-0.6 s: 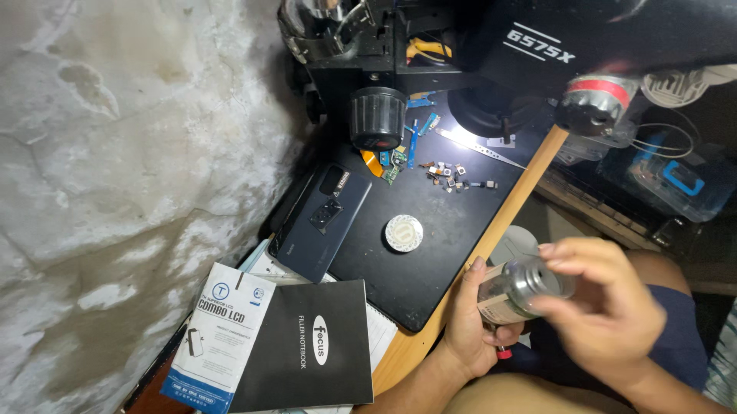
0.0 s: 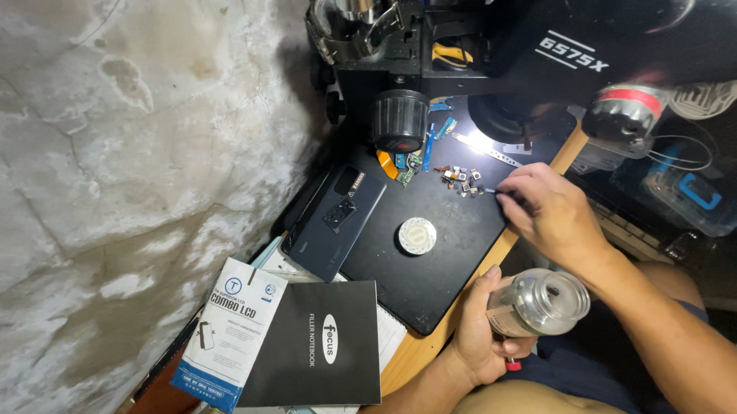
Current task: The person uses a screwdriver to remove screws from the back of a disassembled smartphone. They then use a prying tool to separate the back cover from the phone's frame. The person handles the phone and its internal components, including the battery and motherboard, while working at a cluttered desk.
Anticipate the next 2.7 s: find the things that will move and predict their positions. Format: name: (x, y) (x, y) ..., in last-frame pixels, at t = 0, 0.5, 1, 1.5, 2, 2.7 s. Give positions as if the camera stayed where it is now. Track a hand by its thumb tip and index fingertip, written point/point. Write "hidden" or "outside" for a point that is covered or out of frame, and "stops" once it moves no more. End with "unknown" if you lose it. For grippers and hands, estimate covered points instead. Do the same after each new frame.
small phone part with dark flex strip: (493, 191) (524, 202) hidden hidden hidden hidden
right hand: (500, 201)/(504, 187) (539, 213)/(538, 205) (580, 285)/(567, 268) (439, 197)/(439, 169) (456, 188)/(458, 174) (476, 177)/(475, 170)

